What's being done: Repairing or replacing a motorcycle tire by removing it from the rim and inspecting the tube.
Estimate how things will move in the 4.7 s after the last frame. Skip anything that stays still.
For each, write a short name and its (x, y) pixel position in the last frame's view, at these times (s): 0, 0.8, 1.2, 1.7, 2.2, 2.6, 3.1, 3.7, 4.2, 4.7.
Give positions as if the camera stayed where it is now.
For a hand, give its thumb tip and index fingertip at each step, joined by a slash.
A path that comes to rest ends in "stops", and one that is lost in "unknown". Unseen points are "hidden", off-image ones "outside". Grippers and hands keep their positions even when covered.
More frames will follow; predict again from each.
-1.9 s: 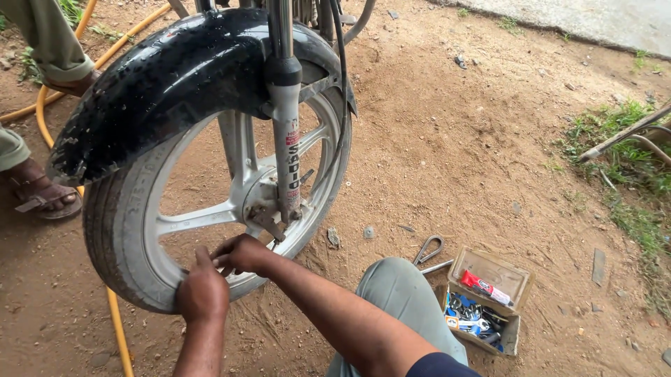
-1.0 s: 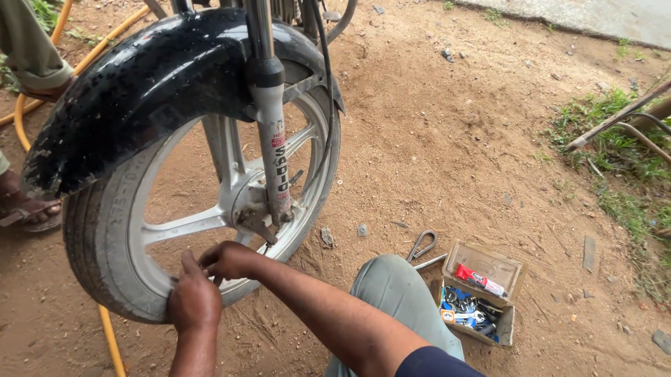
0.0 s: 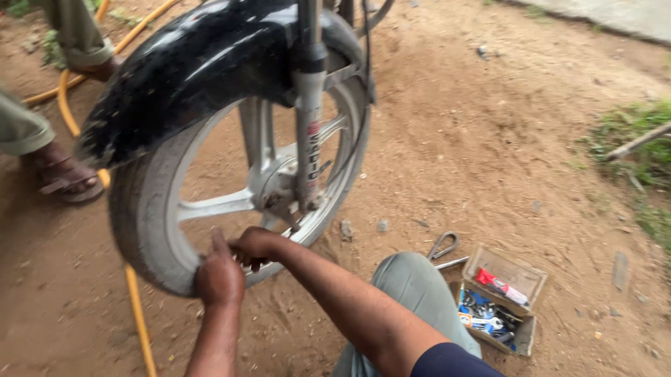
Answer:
small metal valve tool: (232, 247) (233, 239) (234, 242) (233, 236) (233, 237) (232, 237) (232, 235) (235, 238) (252, 242) (267, 297)
left hand: (220, 241)/(218, 234) (220, 236)/(217, 234) (227, 241)/(204, 222) (224, 246)/(206, 222) (224, 245)/(206, 221) (225, 245)/(207, 223) (224, 234)/(212, 230) (226, 246)/(207, 225) (236, 250)/(229, 233) (140, 330)/(126, 331)
right hand: (226, 245)/(239, 260) (226, 234)/(234, 245) (227, 245)/(231, 245) (230, 235)/(236, 236) (229, 236)/(239, 239) (227, 231)/(242, 242) (231, 233)/(241, 243) (233, 237)/(239, 239) (254, 237)/(249, 240) (269, 290)/(277, 292)

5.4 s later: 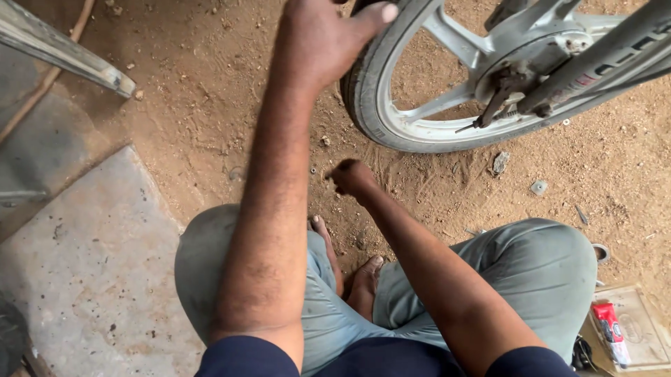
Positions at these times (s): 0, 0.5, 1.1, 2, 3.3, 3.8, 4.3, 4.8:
motorcycle front wheel with tire: (519, 61) (512, 57) (526, 44) hidden (575, 36) (575, 36) (575, 36) (564, 42)
straight steel tire lever: hidden hidden hidden (593, 273) (380, 160) (381, 146) (370, 143) (375, 112)
small metal valve tool: (328, 176) (362, 187) (607, 178) hidden hidden hidden hidden hidden
left hand: (391, 11)/outside (414, 34)/outside (433, 13)/outside unknown
right hand: (329, 172)/(331, 177) (367, 184)/(368, 185) (613, 184)/(607, 185) (539, 247)/(540, 242) (436, 43)/(406, 95) (420, 45)/(369, 81) (428, 16)/(421, 32) outside/(413, 15)

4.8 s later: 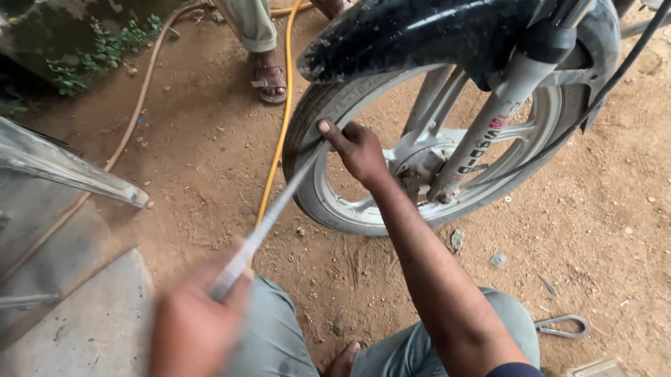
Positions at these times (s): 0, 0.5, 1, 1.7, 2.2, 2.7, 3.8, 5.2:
straight steel tire lever: (267, 220) (214, 129) (232, 100) (232, 110) (293, 218) (308, 214) (439, 181) (599, 178)
left hand: (244, 272)/(235, 242) (190, 133)/(162, 121) (201, 60)/(159, 67) (204, 106)/(149, 113) (292, 281)/(291, 278) (281, 253)/(274, 248) (334, 143)/(312, 134) (331, 134)/(317, 118)
right hand: (321, 128)/(334, 143) (325, 126)/(337, 146) (323, 122)/(338, 147) (323, 121)/(334, 145) (295, 271)/(287, 273) (295, 276)/(298, 272) (475, 253)/(477, 225) (626, 232)/(630, 219)

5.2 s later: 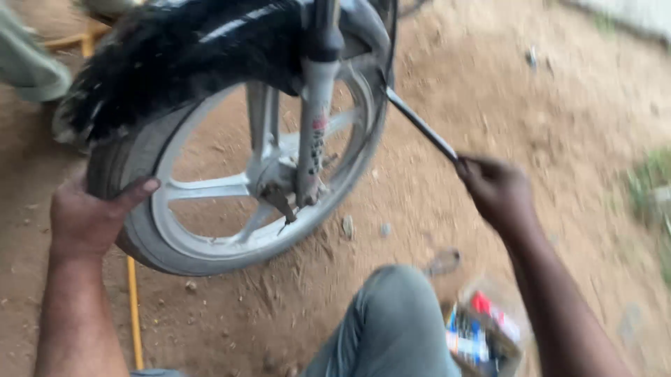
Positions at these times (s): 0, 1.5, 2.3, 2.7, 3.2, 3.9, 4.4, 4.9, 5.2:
motorcycle front wheel with tire: (278, 176) (277, 185) (276, 176) (304, 203) (301, 182) (303, 169) (314, 164) (307, 164) (305, 169)
straight steel tire lever: (432, 136) (337, 281) (316, 298) (420, 282) (540, 269) (472, 279) (318, 291) (360, 258) (501, 236)
left hand: (156, 175)/(135, 160) (154, 182)/(134, 158) (180, 200)/(108, 190) (329, 321)/(271, 278) (400, 264)/(365, 216) (359, 170)/(384, 159) (373, 158)/(395, 149) (369, 159)/(393, 152) (370, 164)/(390, 156)
right hand: (464, 177)/(464, 164) (354, 290)/(352, 280) (354, 327)/(351, 316) (416, 324)/(409, 310) (504, 352)/(490, 326) (562, 364)/(542, 313) outside/(400, 345) (433, 340)/(482, 333) (553, 279)/(582, 266)

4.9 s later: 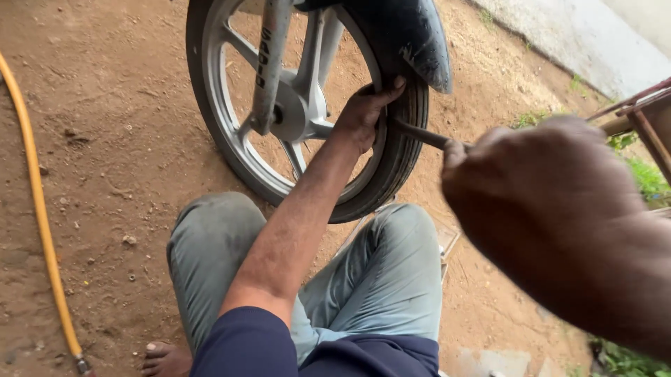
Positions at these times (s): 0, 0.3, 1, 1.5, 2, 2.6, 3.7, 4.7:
motorcycle front wheel with tire: (296, 107) (294, 111) (310, 109) (313, 109) (312, 105) (307, 97) (303, 107) (304, 93)
straight steel tire lever: (440, 142) (496, 151) (523, 160) (445, 246) (532, 199) (520, 176) (381, 278) (358, 100)
left hand: (402, 85)/(404, 90) (401, 90)/(404, 92) (394, 87)/(396, 90) (392, 90)/(384, 96) (290, 83)/(272, 105) (281, 77)/(278, 104) (276, 81)/(272, 109) (277, 77)/(281, 112)
right hand: (518, 182)/(548, 173) (536, 174)/(551, 166) (615, 167)/(595, 163) (494, 343)/(494, 324) (610, 260)/(610, 276) (555, 207)/(550, 220) (355, 341)/(364, 322) (276, 217)/(284, 210)

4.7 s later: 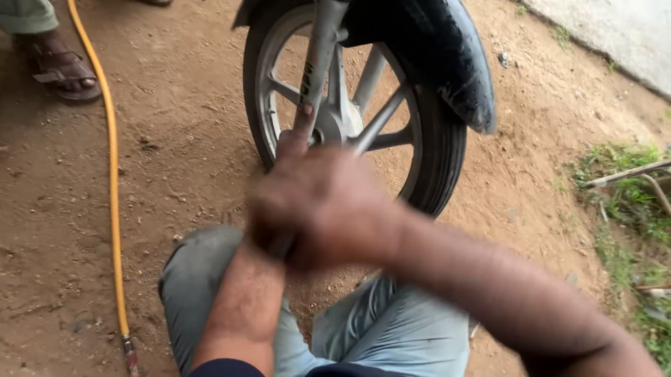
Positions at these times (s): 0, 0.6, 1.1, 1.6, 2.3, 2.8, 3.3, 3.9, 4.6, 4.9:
motorcycle front wheel with tire: (333, 126) (340, 136) (337, 135) (329, 134) (333, 133) (328, 138) (336, 146) (315, 149) (303, 125) (315, 118)
straight steel tire lever: (362, 145) (405, 207) (384, 269) (385, 261) (385, 251) (362, 232) (592, 316) (609, 271) (475, 225) (417, 241)
left hand: (307, 112)/(313, 142) (311, 111)/(313, 138) (308, 109)/(312, 135) (302, 113)/(306, 136) (305, 111)/(309, 137) (305, 115)/(307, 139) (415, 183)/(406, 191) (272, 176)/(284, 170) (197, 141)/(155, 121) (209, 169)/(184, 170)
right hand: (272, 251)/(279, 245) (318, 325)/(335, 293) (328, 331)/(364, 333) unknown

